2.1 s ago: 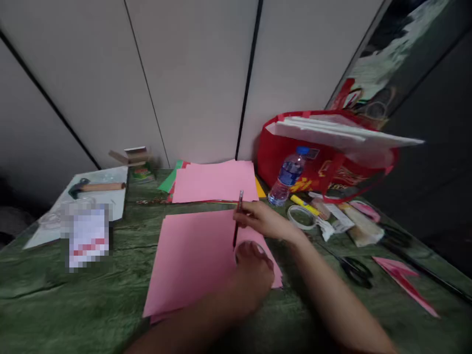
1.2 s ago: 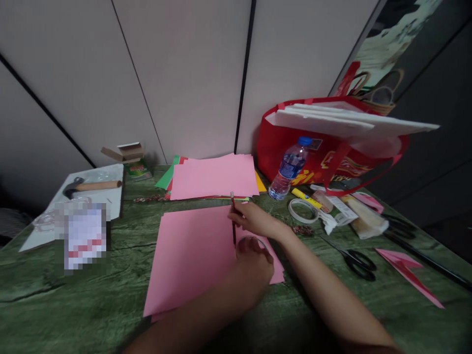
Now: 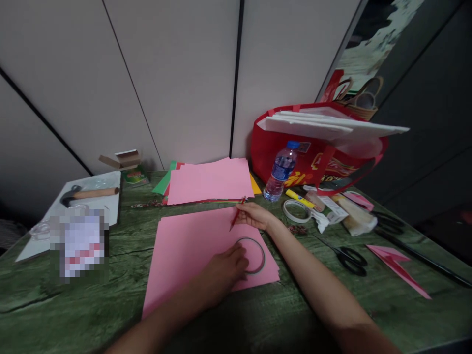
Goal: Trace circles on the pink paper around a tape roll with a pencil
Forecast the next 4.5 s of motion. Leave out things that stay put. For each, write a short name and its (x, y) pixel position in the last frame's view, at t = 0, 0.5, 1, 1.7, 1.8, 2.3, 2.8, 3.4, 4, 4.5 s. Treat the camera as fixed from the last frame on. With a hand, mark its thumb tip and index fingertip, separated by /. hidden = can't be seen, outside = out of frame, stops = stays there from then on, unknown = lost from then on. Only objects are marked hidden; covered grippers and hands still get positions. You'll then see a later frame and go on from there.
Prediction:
red pencil: (237, 213) (237, 215) (237, 216) (231, 218) (231, 219) (226, 218) (215, 223) (216, 222) (219, 220) (234, 225)
thin tape roll: (249, 256) (232, 250) (209, 260) stops
left hand: (242, 274)/(245, 271) (211, 269)/(226, 262) (194, 277)/(203, 277) (194, 280)/(204, 279) (195, 280)/(204, 279) (205, 286)/(217, 279) (212, 278)/(228, 272) (213, 281)/(227, 276) stops
right hand: (233, 205)/(238, 211) (234, 205)/(238, 211) (233, 206)/(239, 211) (230, 208)/(234, 213) (230, 209)/(234, 214) (228, 208)/(229, 214) (213, 216)/(213, 223) (212, 217)/(214, 225) (214, 214)/(218, 223) (230, 219)/(232, 231)

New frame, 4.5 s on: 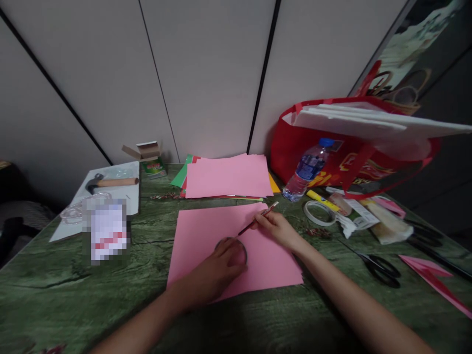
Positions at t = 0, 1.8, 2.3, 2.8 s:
red pencil: (256, 221) (280, 321) (279, 315) (283, 316)
right hand: (253, 215)/(252, 228) (275, 322)/(263, 315) (275, 315)/(265, 313) (276, 315)/(267, 311)

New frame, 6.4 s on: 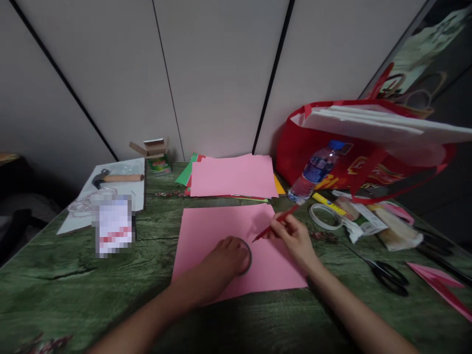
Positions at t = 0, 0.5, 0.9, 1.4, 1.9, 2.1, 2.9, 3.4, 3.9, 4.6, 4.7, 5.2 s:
red pencil: (275, 222) (252, 283) (263, 268) (235, 262) (244, 248) (242, 247) (254, 234) (261, 226) (222, 206) (218, 209) stops
thin tape roll: (235, 256) (235, 256) (247, 246) (221, 244) (214, 246) stops
pink paper sheet: (236, 251) (236, 250) (246, 240) stops
stack of pink paper: (236, 253) (236, 252) (246, 242) stops
right hand: (268, 223)/(271, 229) (246, 298)/(237, 283) (255, 277)/(249, 269) (233, 263)/(227, 267) (227, 266)/(230, 250) (228, 266)/(233, 249) unknown

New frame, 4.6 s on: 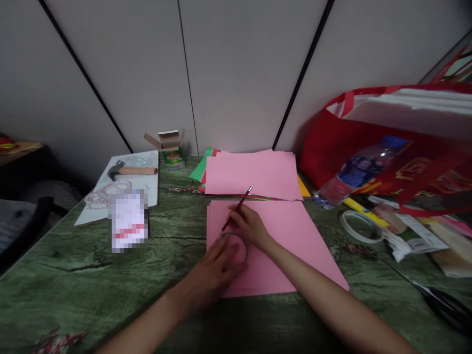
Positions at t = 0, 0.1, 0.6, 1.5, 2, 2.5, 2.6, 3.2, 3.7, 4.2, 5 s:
red pencil: (236, 209) (236, 210) (236, 209) (243, 208) (259, 219) (284, 235) (288, 237) (282, 248) (293, 276) (276, 317) (290, 311)
left hand: (223, 272)/(247, 265) (223, 272)/(247, 265) (225, 270)/(247, 265) (227, 272)/(249, 266) (233, 274)/(250, 268) (226, 263)/(245, 268) (224, 260)/(242, 266) (226, 257)/(232, 268) (227, 255)/(235, 266) (225, 255)/(240, 262) (224, 254)/(243, 261)
right hand: (231, 212)/(229, 210) (231, 212)/(228, 209) (231, 210)/(229, 207) (236, 210)/(238, 208) (250, 219)/(251, 223) (276, 234)/(272, 236) (280, 234)/(272, 238) (271, 239)/(265, 247) (278, 264)/(274, 276) (261, 313)/(252, 303) (276, 302)/(266, 298)

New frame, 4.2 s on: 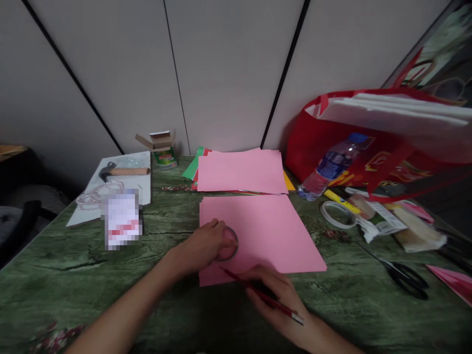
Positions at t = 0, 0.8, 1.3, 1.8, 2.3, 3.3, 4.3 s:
red pencil: (261, 294) (273, 288) (263, 300) (240, 300) (234, 304) (201, 206) (190, 220)
left hand: (216, 245)/(230, 252) (216, 245)/(233, 250) (217, 244)/(236, 248) (217, 244)/(235, 249) (217, 244)/(234, 248) (221, 257)/(234, 241) (216, 265)/(234, 250)
right hand: (249, 292)/(241, 284) (262, 282)/(253, 279) (257, 301)/(241, 287) (234, 289)/(223, 286) (229, 285)/(219, 285) (199, 210)/(198, 212) (192, 226)/(186, 229)

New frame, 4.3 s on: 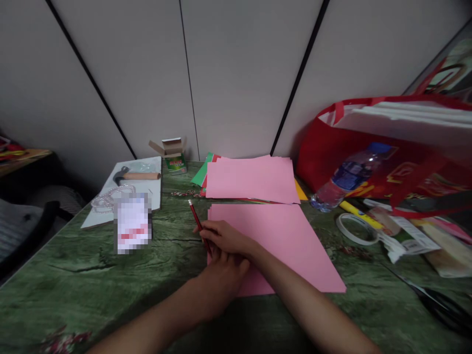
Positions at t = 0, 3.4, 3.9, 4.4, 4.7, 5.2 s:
red pencil: (200, 227) (320, 218) (336, 185) (295, 161) (290, 157) (261, 211)
thin tape roll: (228, 256) (232, 254) (223, 221) (210, 226) (217, 236) (219, 240)
pink paper sheet: (265, 247) (270, 246) (270, 204) (254, 176) (251, 177) (251, 179)
left hand: (225, 276)/(244, 261) (227, 278)/(243, 264) (223, 241)/(236, 205) (216, 240)/(215, 205) (222, 252)/(223, 218) (225, 253)/(227, 221)
right hand: (201, 233)/(195, 236) (313, 225)/(310, 219) (323, 187)/(317, 186) (298, 164)/(290, 158) (287, 168)/(282, 161) (256, 215)/(252, 211)

